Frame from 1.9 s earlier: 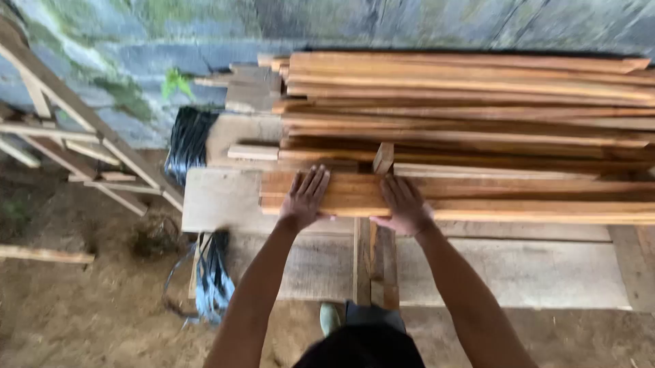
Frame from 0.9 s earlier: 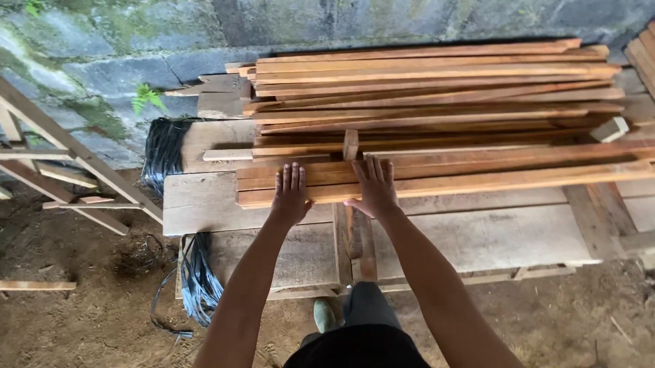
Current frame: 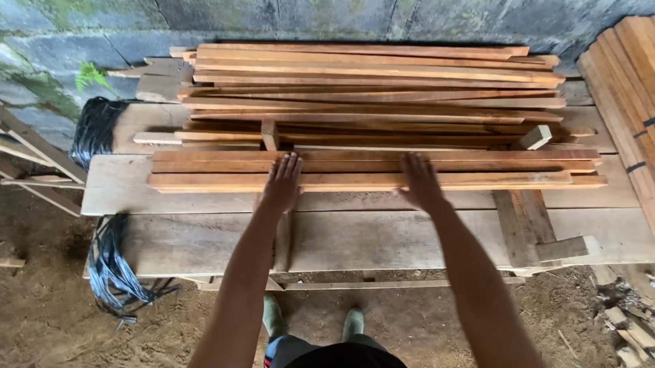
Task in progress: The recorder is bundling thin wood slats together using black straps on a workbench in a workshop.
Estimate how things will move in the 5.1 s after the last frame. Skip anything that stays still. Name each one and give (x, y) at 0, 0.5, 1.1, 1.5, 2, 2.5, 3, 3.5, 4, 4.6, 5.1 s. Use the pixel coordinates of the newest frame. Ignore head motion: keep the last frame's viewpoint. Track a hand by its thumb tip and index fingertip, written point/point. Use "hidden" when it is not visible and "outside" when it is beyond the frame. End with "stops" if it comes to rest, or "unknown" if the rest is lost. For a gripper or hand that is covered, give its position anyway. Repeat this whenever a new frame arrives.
left hand: (299, 191)/(300, 158) (290, 194)/(295, 160) (289, 190)/(293, 153) (292, 193)/(302, 156) (317, 196)/(321, 150) (332, 196)/(339, 153) (332, 196)/(341, 156) (337, 196)/(349, 175) (305, 195)/(324, 165) (306, 176)/(319, 159) (304, 178)/(317, 160)
right hand: (398, 191)/(400, 155) (415, 190)/(411, 156) (412, 189)/(408, 154) (417, 194)/(410, 150) (415, 192)/(409, 147) (414, 188)/(418, 154) (414, 188)/(418, 155) (414, 191)/(419, 161) (451, 193)/(449, 159) stops

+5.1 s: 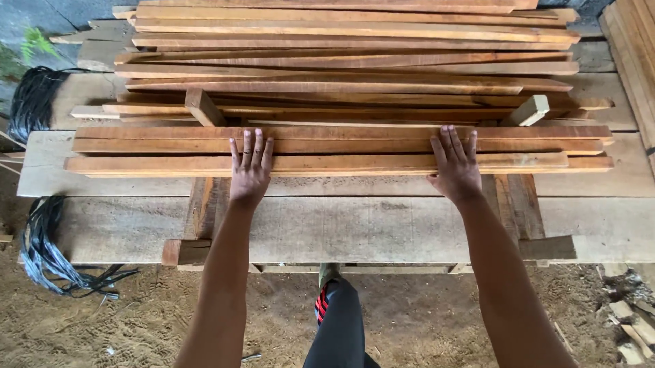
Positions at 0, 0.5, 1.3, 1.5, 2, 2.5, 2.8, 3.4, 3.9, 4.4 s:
stack of pale orange wood slats: (339, 165) (336, 179) (340, 212) (337, 221) (335, 219) (336, 206) (335, 207) (329, 213) (338, 213) (338, 213)
left hand: (258, 158)/(271, 137) (257, 171)/(269, 151) (254, 205)/(263, 185) (253, 213)/(264, 192) (260, 209)/(263, 204) (265, 217)/(266, 203) (304, 218)/(300, 207) (347, 226)/(344, 212) (298, 263)/(267, 232) (273, 194)/(257, 199)
right hand: (434, 173)/(431, 136) (433, 186)/(434, 154) (436, 211)/(440, 187) (434, 218)/(441, 198) (435, 217)/(441, 205) (425, 222)/(432, 202) (415, 228)/(421, 202) (354, 236)/(362, 212) (465, 218)/(454, 208) (476, 206)/(471, 204)

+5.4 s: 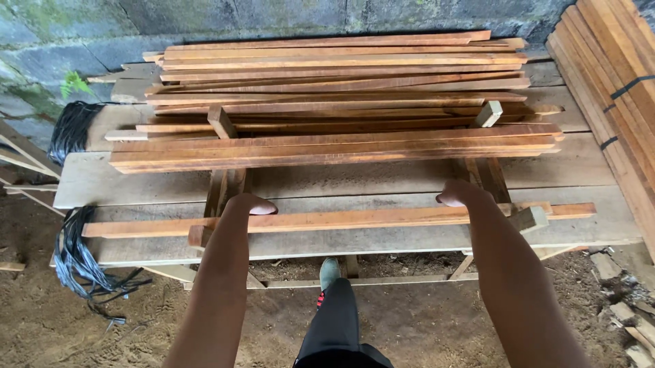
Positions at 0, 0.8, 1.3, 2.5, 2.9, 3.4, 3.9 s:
stack of orange-brown wood slats: (336, 150) (339, 148) (337, 157) (338, 180) (336, 173) (331, 178) (336, 186)
left hand: (278, 213)/(262, 204) (277, 149)/(280, 163) (273, 155)/(278, 165) (274, 165)/(243, 154) (301, 165)/(291, 175) (297, 169)/(286, 181) (298, 177)/(286, 188)
right hand: (443, 200)/(449, 199) (432, 138)/(426, 152) (433, 143)/(426, 156) (444, 160)/(471, 147) (401, 160)/(412, 171) (402, 167)/(415, 181) (404, 175)/(419, 194)

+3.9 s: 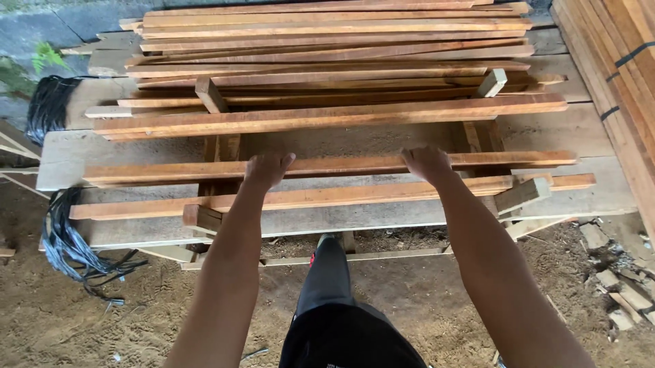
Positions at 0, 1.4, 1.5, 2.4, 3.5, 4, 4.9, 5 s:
stack of orange-brown wood slats: (332, 166) (330, 185) (325, 186) (335, 184) stops
left hand: (291, 158)/(279, 169) (290, 184)/(289, 191) (313, 185)/(307, 186) (252, 179)/(241, 190) (248, 180)/(244, 188) (246, 175)/(240, 184) (249, 180)/(241, 184) (251, 178)/(242, 180)
right hand: (401, 152)/(417, 172) (396, 175)/(406, 188) (380, 183)/(386, 188) (434, 171)/(439, 184) (433, 172)/(438, 177) (434, 172)/(439, 177) (431, 171)/(440, 181) (426, 170)/(440, 178)

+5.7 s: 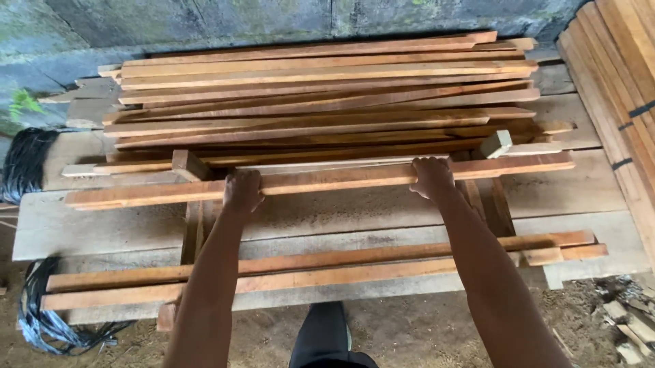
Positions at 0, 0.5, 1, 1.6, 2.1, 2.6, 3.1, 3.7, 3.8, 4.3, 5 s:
stack of reddish wood slats: (325, 180) (325, 182) (322, 184) (331, 209) (333, 235) (331, 237) (331, 234) (334, 237) (333, 238) stops
left hand: (262, 194)/(256, 185) (262, 199)/(259, 185) (278, 204)/(260, 189) (278, 209)/(268, 221) (277, 231)/(265, 240) (269, 234)/(257, 244) (269, 236)/(263, 239) (267, 236)/(263, 241) (267, 238)/(263, 243) (285, 246)/(275, 246) (325, 253)/(309, 249)
right hand: (413, 188)/(417, 172) (410, 190)/(415, 180) (388, 176)/(408, 178) (394, 193)/(416, 201) (402, 225)/(427, 238) (419, 223)/(431, 233) (421, 220)/(433, 217) (422, 227)/(438, 227) (421, 229)/(437, 228) (374, 243)/(392, 236) (352, 259)/(373, 245)

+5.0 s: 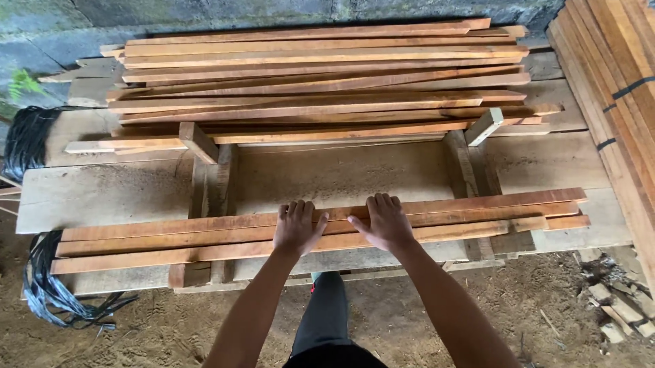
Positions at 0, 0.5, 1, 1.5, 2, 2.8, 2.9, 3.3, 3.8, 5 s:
left hand: (327, 218)/(311, 215) (326, 214)/(313, 211) (325, 215)/(313, 212) (318, 210)/(314, 212) (323, 209)/(319, 208) (166, 216)/(161, 219) (167, 215)/(161, 218) (163, 213)/(158, 219) (160, 216)/(158, 220) (170, 239)/(158, 216)
right hand: (352, 222)/(371, 211) (349, 228)/(363, 208) (350, 231)/(361, 205) (349, 231)/(361, 205) (313, 220)/(320, 210) (314, 212)/(327, 209) (302, 213)/(326, 212) (234, 224)/(264, 212) (239, 223)/(263, 215) (216, 219)/(232, 217)

